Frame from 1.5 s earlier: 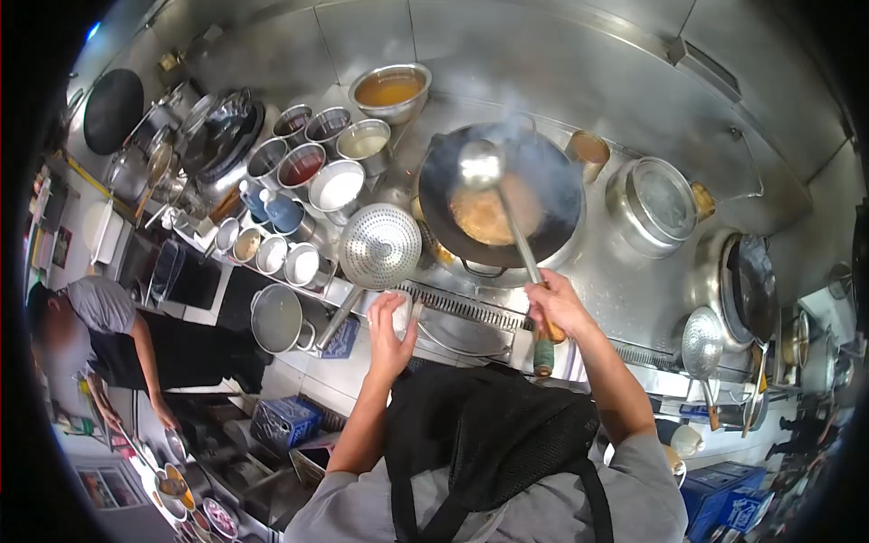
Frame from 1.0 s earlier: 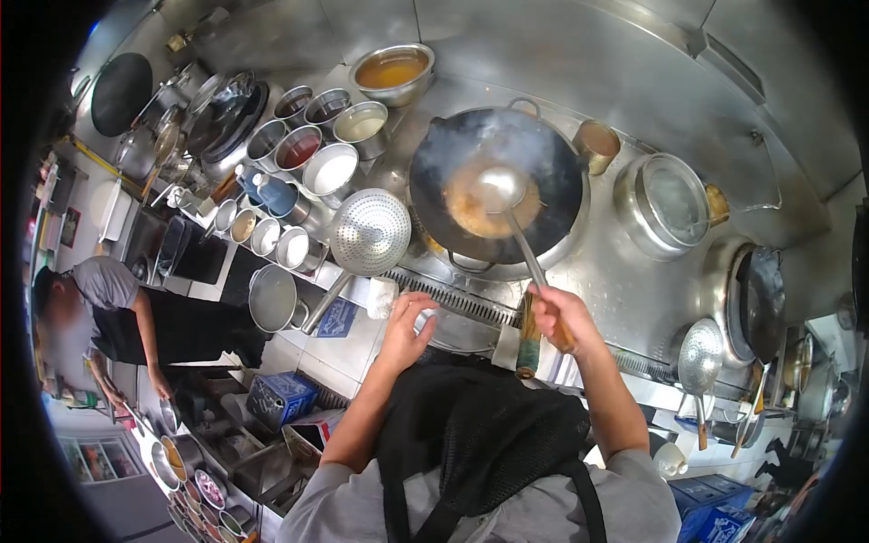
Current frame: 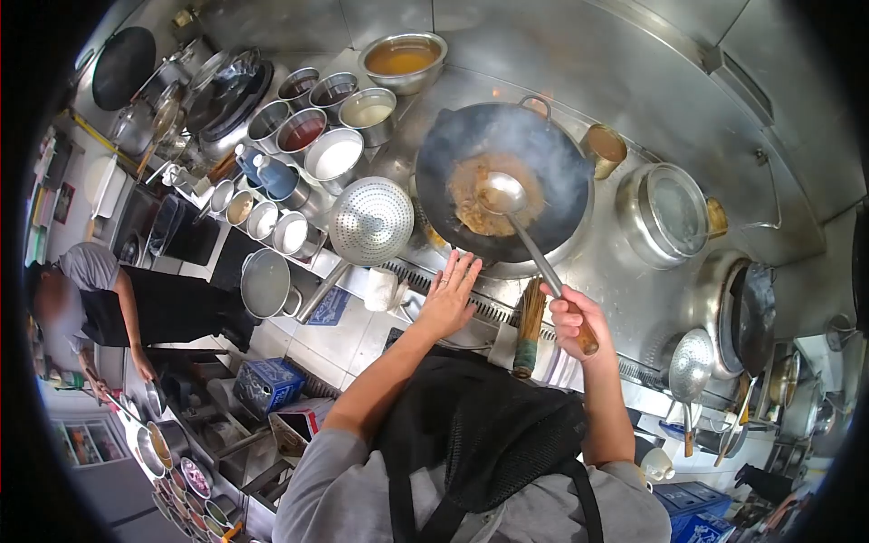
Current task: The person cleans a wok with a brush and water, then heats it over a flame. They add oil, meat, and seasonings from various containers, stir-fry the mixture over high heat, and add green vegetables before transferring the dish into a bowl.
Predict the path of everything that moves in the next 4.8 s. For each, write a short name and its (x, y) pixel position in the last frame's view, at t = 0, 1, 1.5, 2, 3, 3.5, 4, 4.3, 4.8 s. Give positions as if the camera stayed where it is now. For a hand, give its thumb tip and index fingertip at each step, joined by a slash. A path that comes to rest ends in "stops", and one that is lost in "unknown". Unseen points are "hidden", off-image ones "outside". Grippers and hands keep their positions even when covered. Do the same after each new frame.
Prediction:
long steel ladle with wooden handle: (530, 244) (584, 233) (526, 173) (398, 145) (374, 161) (378, 169) (381, 161) (389, 155) (378, 163)
left hand: (473, 307)/(478, 261) (378, 292)/(374, 271) (332, 172)/(331, 159) (346, 171)/(343, 158) (385, 133)/(380, 127) (376, 131)/(373, 131) (347, 167)/(346, 164) (346, 167)/(344, 163) (362, 132)/(362, 128)
right hand: (563, 290)/(548, 289) (618, 318)/(619, 288) (508, 275)/(518, 259) (411, 207)/(413, 203) (386, 210)/(390, 215) (390, 220)/(391, 220) (390, 215)/(394, 218) (404, 215)/(404, 214) (393, 217)/(391, 214)

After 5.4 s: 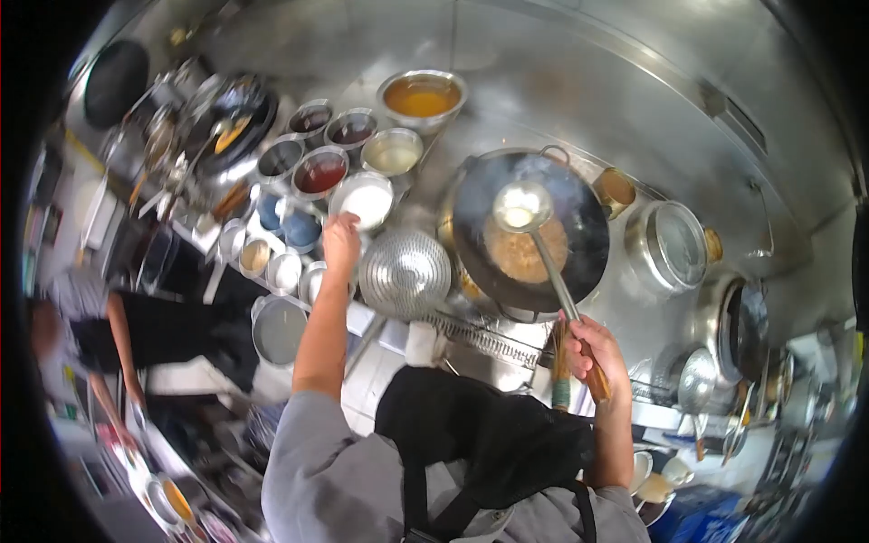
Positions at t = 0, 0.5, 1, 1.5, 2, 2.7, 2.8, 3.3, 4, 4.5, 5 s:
long steel ladle with wooden handle: (550, 267) (569, 293) (548, 374) (560, 333) (579, 282) (575, 297) (570, 282) (563, 276) (567, 275) (563, 271) (588, 258)
small steel bowl: hidden outside outside outside outside (390, 454) (418, 439) (450, 389) (421, 332) (431, 324) (429, 322)
sliced green peppers: hidden outside outside outside outside (381, 449) (404, 433) (436, 386) (414, 330) (423, 324) (421, 323)
left hand: (349, 228)/(353, 224) (335, 482)/(331, 476) outside outside outside (369, 472)/(358, 463) (387, 457)/(378, 449) (412, 409)/(410, 400) (391, 351)/(390, 347) (400, 340)/(395, 340) (400, 339)/(395, 336)
right hand: (576, 323)/(563, 317) (597, 304)/(580, 311) (591, 391)/(585, 366) (577, 339)/(571, 352) (580, 331)/(591, 307) (592, 341)/(587, 322) (585, 323)/(581, 304) (580, 324)/(582, 303) (569, 338)/(582, 316) (569, 336)/(578, 314) (584, 327)/(596, 306)

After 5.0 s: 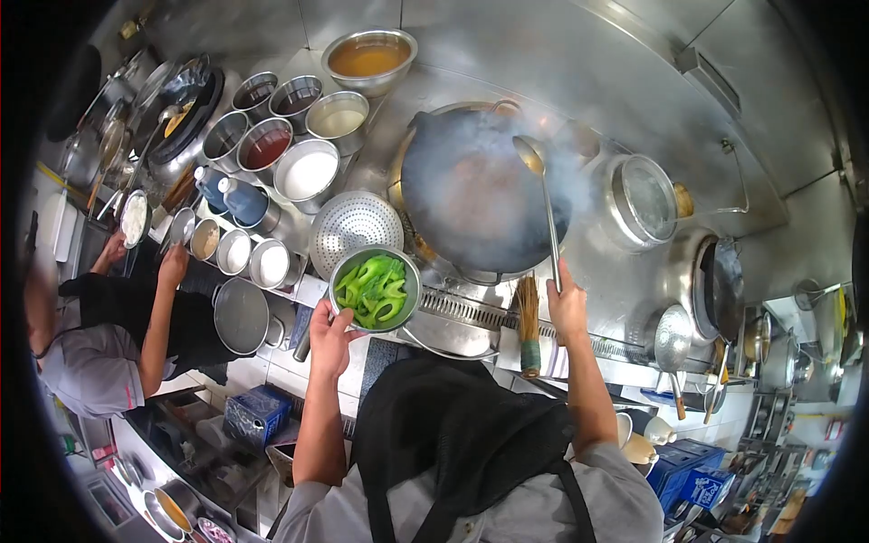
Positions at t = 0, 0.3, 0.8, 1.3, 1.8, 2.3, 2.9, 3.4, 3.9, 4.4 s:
long steel ladle with wooden handle: (549, 210) (517, 219) (502, 221) (571, 249) (596, 257) (571, 216) (561, 251) (566, 267) (551, 259) (539, 231)
folded white cloth: (376, 307) (376, 307) (376, 307) (376, 307) (376, 307) (376, 307) (376, 307) (376, 307) (388, 305) (464, 277)
small steel bowl: (375, 289) (372, 291) (373, 298) (466, 218) (530, 151) (444, 221) outside hidden hidden hidden
sliced green peppers: (372, 291) (372, 292) (372, 295) (450, 207) (485, 207) (485, 207) (516, 253) (492, 233) (471, 187) (483, 207)
left hand: (349, 310)/(344, 308) (346, 313)/(342, 310) (348, 317)/(342, 316) (426, 230)/(426, 223) (487, 171)/(494, 167) (406, 247)/(399, 234) outside (326, 438)/(324, 434) (403, 308)/(378, 288) (465, 265)/(476, 272)
right hand: (549, 285)/(560, 261) (534, 296)/(543, 275) (544, 288)/(541, 259) (594, 325)/(600, 297) (637, 335)/(630, 307) (591, 279)/(594, 253) (633, 309)/(618, 286) (608, 327)/(604, 296) (597, 317)/(591, 289) (569, 319)/(575, 292)

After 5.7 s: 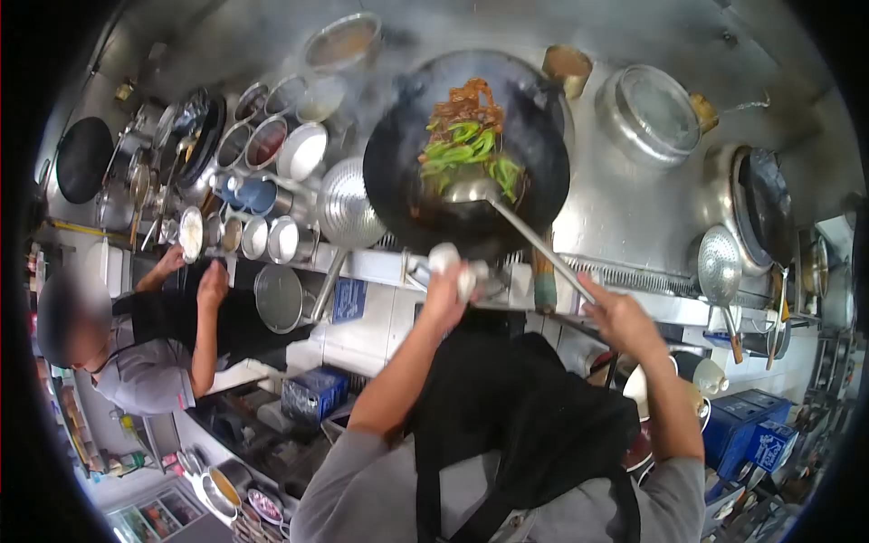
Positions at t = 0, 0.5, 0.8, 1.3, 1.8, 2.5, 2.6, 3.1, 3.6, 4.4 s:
long steel ladle with wooden handle: (523, 228) (527, 206) (516, 221) (532, 216) (511, 166) (336, 46) (336, 49) (513, 139) (515, 204) (504, 234)
black wok: (467, 170) (471, 156) (467, 183) (472, 154) (472, 129) (473, 125) (469, 126) (471, 126) (469, 152) (461, 171)
folded white cloth: (452, 269) (460, 236) (461, 292) (464, 231) (458, 212) (466, 205) (460, 203) (455, 208) (453, 229) (426, 253)
sliced green peppers: (466, 152) (465, 163) (469, 155) (472, 157) (467, 146) (451, 130) (451, 130) (464, 140) (457, 146) (444, 159)
left hand: (466, 258)/(469, 260) (470, 229)/(478, 233) (472, 279)/(472, 270) (467, 225)/(476, 227) (465, 205)/(467, 205) (472, 198)/(472, 206) (468, 195)/(465, 206) (465, 201)/(468, 199) (458, 217)/(467, 223) (435, 244)/(442, 247)
right hand: (587, 304)/(581, 273) (607, 269)/(595, 237) (588, 297)/(583, 264) (613, 277)/(601, 245) (573, 284)/(575, 246) (371, 61)/(369, 46) (370, 67)/(365, 50) (549, 236)/(552, 201) (577, 279)/(565, 246) (610, 316)/(597, 276)

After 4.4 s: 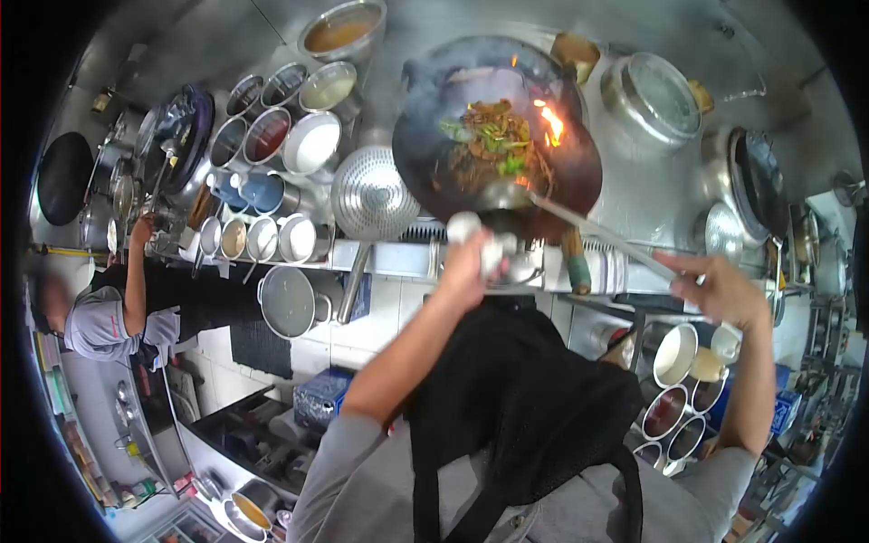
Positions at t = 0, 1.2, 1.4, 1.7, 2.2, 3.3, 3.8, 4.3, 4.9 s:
long steel ladle with wooden handle: (570, 217) (549, 193) (550, 228) (551, 187) (591, 119) (548, 182) (561, 214) (574, 187) (591, 194)
black wok: (497, 156) (491, 140) (485, 168) (490, 141) (488, 139) (492, 151) (490, 128) (499, 134) (499, 153)
folded white cloth: (477, 240) (476, 227) (463, 277) (472, 223) (460, 245) (461, 231) (448, 240) (461, 237) (478, 241)
sliced green peppers: (492, 143) (513, 138) (494, 114) (503, 132) (489, 132) (501, 125) (508, 167) (520, 111) (539, 122)
left hand: (487, 230)/(494, 234) (480, 221)/(488, 226) (477, 269)/(479, 262) (478, 224)/(486, 228) (470, 236)/(478, 239) (470, 215)/(480, 224) (455, 238)/(450, 223) (466, 239)/(463, 224) (486, 229)/(490, 231)
right hand: (674, 288)/(658, 253) (614, 272)/(608, 238) (623, 300)/(617, 262) (618, 272)/(613, 239) (609, 251)/(624, 214) (597, 237)/(586, 230) (613, 254)/(616, 257) (617, 270)/(603, 242) (630, 278)/(621, 244)

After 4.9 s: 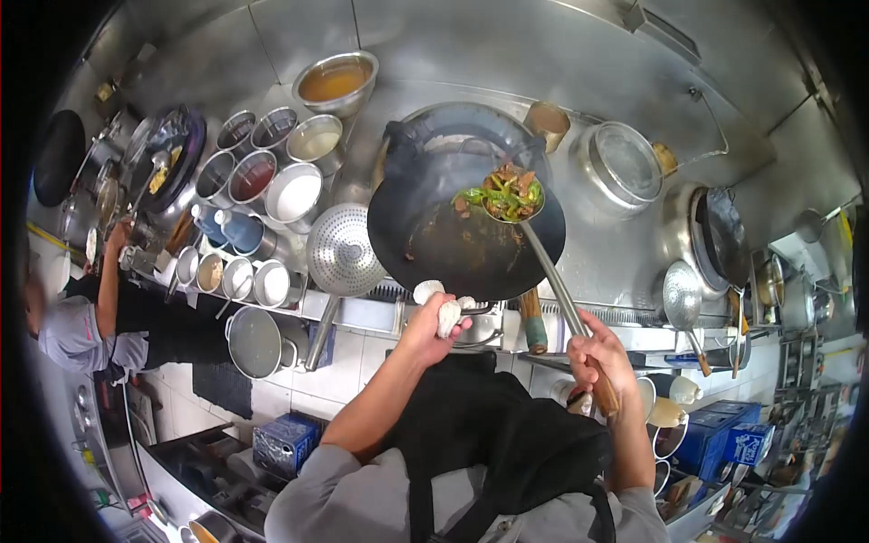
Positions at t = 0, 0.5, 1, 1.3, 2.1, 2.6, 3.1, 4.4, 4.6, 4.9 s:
long steel ladle with wooden handle: (546, 265) (534, 254) (548, 236) (542, 270) (526, 266) (534, 280) (574, 259) (541, 251) (533, 263) (529, 280)
black wok: (466, 224) (465, 202) (468, 206) (470, 218) (462, 225) (475, 209) (486, 229) (483, 222) (495, 232) (495, 235)
folded white cloth: (441, 304) (411, 311) (422, 297) (440, 295) (437, 303) (414, 310) (438, 301) (426, 314) (436, 315) (442, 309)
sliced green peppers: (504, 197) (479, 196) (519, 145) (514, 198) (481, 206) (477, 219) (539, 164) (495, 162) (495, 184) (494, 202)
left hand: (449, 294)/(453, 295) (420, 311)/(406, 287) (428, 298)/(422, 284) (446, 293)/(451, 295) (446, 295)/(453, 298) (422, 315)/(409, 289) (445, 303)/(446, 302) (432, 315)/(420, 291) (441, 318)/(436, 300) (449, 307)/(451, 307)
right hand: (579, 339)/(573, 309) (581, 305)/(567, 294) (573, 339)/(569, 304) (565, 347)/(564, 315) (566, 330)/(557, 307) (581, 328)/(564, 312) (609, 363)/(601, 323) (590, 360)/(581, 319) (573, 361)/(567, 325) (562, 367)/(558, 332)

